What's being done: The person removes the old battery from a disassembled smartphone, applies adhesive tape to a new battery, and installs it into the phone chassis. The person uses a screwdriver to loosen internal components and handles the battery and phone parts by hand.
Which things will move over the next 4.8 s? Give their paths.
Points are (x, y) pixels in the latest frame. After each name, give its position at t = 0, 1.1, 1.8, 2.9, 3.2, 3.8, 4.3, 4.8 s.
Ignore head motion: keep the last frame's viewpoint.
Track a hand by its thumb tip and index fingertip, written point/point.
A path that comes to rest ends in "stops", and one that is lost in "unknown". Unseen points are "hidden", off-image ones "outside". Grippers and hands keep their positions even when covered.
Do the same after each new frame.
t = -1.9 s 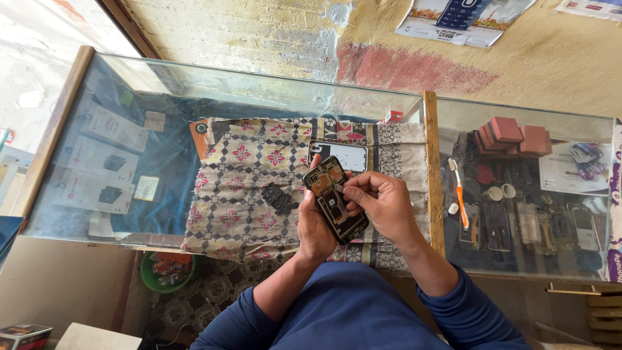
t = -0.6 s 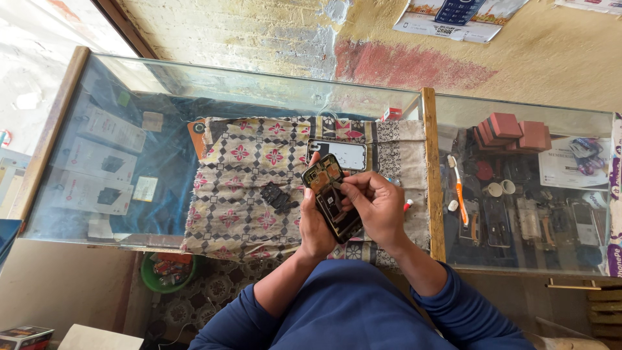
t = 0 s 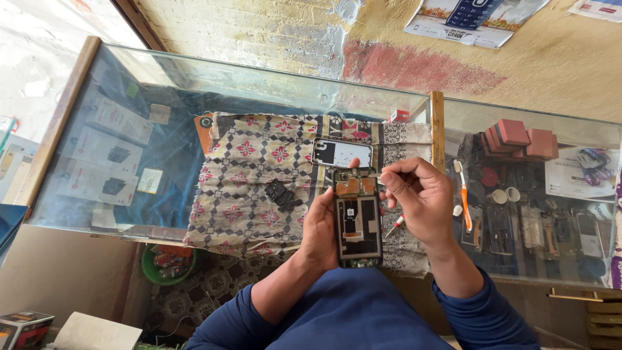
opened black smartphone: (358, 218) (365, 231) (364, 231) (359, 228) (360, 229) (359, 230) (360, 233) (346, 201)
left hand: (332, 187)/(357, 161) (343, 194)/(371, 170) (340, 196)/(372, 182) (342, 189)/(369, 171) (341, 190)/(370, 173) (341, 190)/(373, 174) (346, 193)/(379, 177) (319, 178)/(358, 178)
right hand: (386, 176)/(384, 173) (397, 182)/(396, 177) (391, 197)/(388, 188) (398, 187)/(397, 180) (403, 184)/(399, 180) (412, 182)/(412, 178) (391, 191)/(393, 196) (414, 174)/(411, 167)

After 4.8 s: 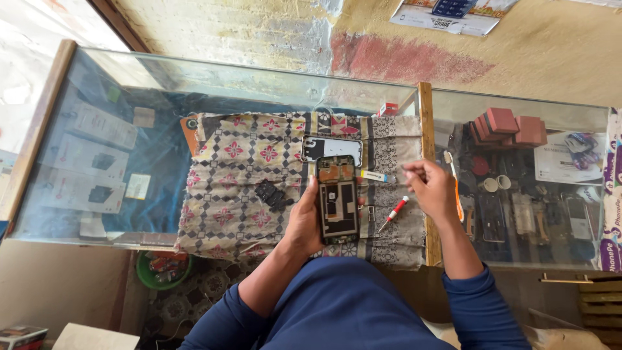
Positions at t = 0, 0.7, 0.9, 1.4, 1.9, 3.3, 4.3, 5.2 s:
opened black smartphone: (338, 197) (356, 221) (355, 225) (358, 228) (360, 223) (352, 219) (348, 222) (358, 221)
left hand: (310, 176)/(350, 173) (335, 193)/(371, 194) (333, 195)/(371, 197) (335, 196)/(373, 200) (339, 194)/(369, 189) (355, 236)/(310, 176) (352, 237)/(306, 177) (364, 235)/(309, 182)
right hand: (406, 167)/(402, 160) (376, 183)/(369, 177) (376, 186)/(369, 180) (375, 185)/(369, 184) (364, 194)/(366, 190) (373, 227)/(379, 211) (369, 231)/(373, 216) (377, 232)/(384, 213)

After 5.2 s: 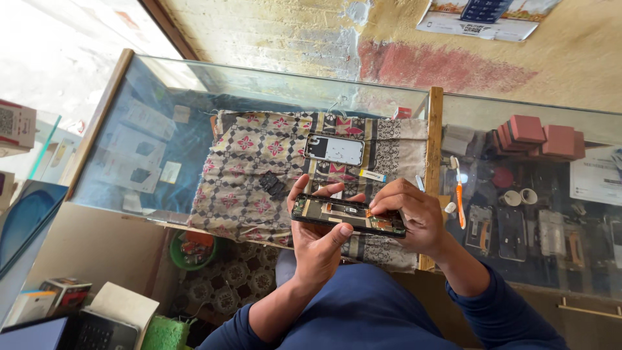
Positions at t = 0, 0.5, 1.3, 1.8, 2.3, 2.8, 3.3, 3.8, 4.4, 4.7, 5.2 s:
opened black smartphone: (348, 216) (352, 213) (355, 215) (355, 221) (356, 215) (358, 224) (360, 225) (361, 225) (358, 221) (358, 216) (347, 207)
left hand: (349, 228)/(307, 175) (354, 224)/(314, 171) (356, 231)/(320, 165) (354, 238)/(320, 159) (320, 192)/(347, 157) (323, 193)/(370, 167) (328, 195)/(371, 168) (328, 199)/(366, 166) (324, 195)/(356, 165) (324, 200)/(348, 162) (336, 217)/(313, 159)
right hand: (368, 228)/(375, 211) (371, 222)/(379, 208) (374, 225)/(383, 211) (379, 230)/(384, 216) (369, 238)/(380, 218) (367, 260)/(372, 232) (370, 261)/(373, 237) (378, 260)/(376, 236) (378, 244)/(375, 229) (369, 242)/(374, 226) (363, 227)/(374, 214)

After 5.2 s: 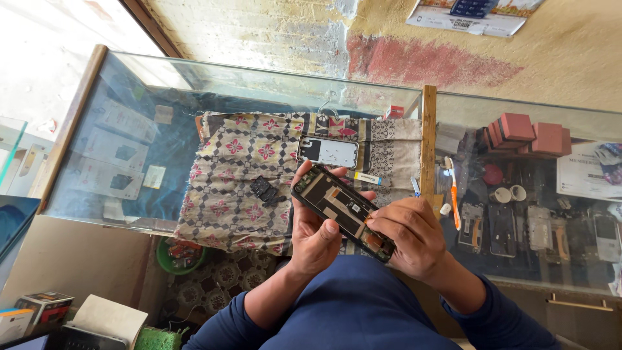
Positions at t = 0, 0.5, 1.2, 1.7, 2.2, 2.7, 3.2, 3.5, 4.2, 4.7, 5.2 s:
opened black smartphone: (344, 213) (344, 215) (365, 225) (364, 220) (363, 221) (359, 220) (357, 221) (357, 219) (351, 220) (257, 188) (284, 194)
left hand: (333, 225)/(307, 163) (337, 233)/(301, 170) (367, 218)/(361, 227) (364, 218)/(355, 228) (365, 219)/(354, 229) (357, 211)/(356, 224) (356, 213)/(352, 224) (357, 212)/(350, 225) (347, 211)/(347, 223) (225, 182)/(258, 175) (252, 186)/(295, 179)
right hand: (360, 233)/(371, 220) (363, 233)/(372, 214) (368, 205)/(370, 179) (367, 201)/(365, 182) (355, 203)/(358, 184) (369, 191)/(359, 177) (353, 202)/(354, 183) (357, 198)/(355, 181) (357, 175)/(347, 182) (356, 186)/(365, 191) (314, 225)/(336, 182)

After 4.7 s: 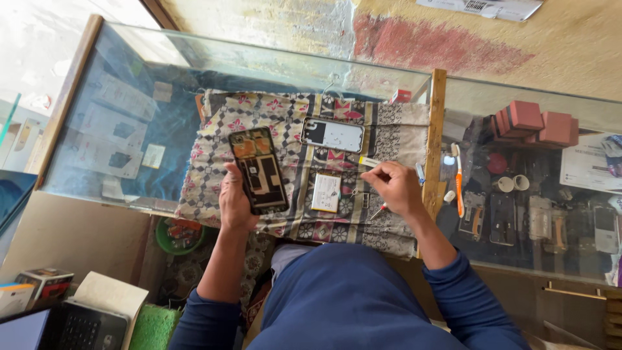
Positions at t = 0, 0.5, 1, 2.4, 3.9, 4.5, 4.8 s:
opened black smartphone: (259, 170) (286, 177) (308, 178) (357, 176) (373, 190) (336, 163) (338, 167)
flat phone battery: (326, 192) (326, 192) (340, 197) (361, 188) (372, 199) (343, 174) (347, 177)
left hand: (227, 163)/(260, 156) (254, 168)/(298, 162) (272, 171)/(311, 165) (319, 158)/(361, 156) (368, 200)/(364, 161) (318, 164)/(333, 145) (322, 165)/(327, 144)
right hand: (359, 171)/(368, 176) (315, 209)/(338, 167) (335, 187)/(349, 166) (372, 190)/(378, 161) (387, 178)/(386, 164) (343, 208)/(360, 171) (347, 209)/(352, 173)

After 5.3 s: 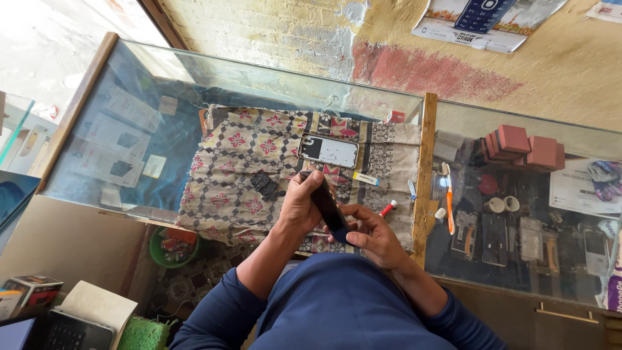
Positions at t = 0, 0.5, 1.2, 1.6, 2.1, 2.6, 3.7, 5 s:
opened black smartphone: (328, 207) (334, 220) (336, 213) stops
left hand: (318, 172)/(319, 176) (335, 186)/(329, 187) (336, 181)/(329, 185) (340, 175)/(332, 178) stops
right hand: (349, 234)/(335, 213) (348, 205)/(340, 210) (351, 200)/(344, 204) (352, 194)/(340, 196) (351, 189)/(336, 190) stops

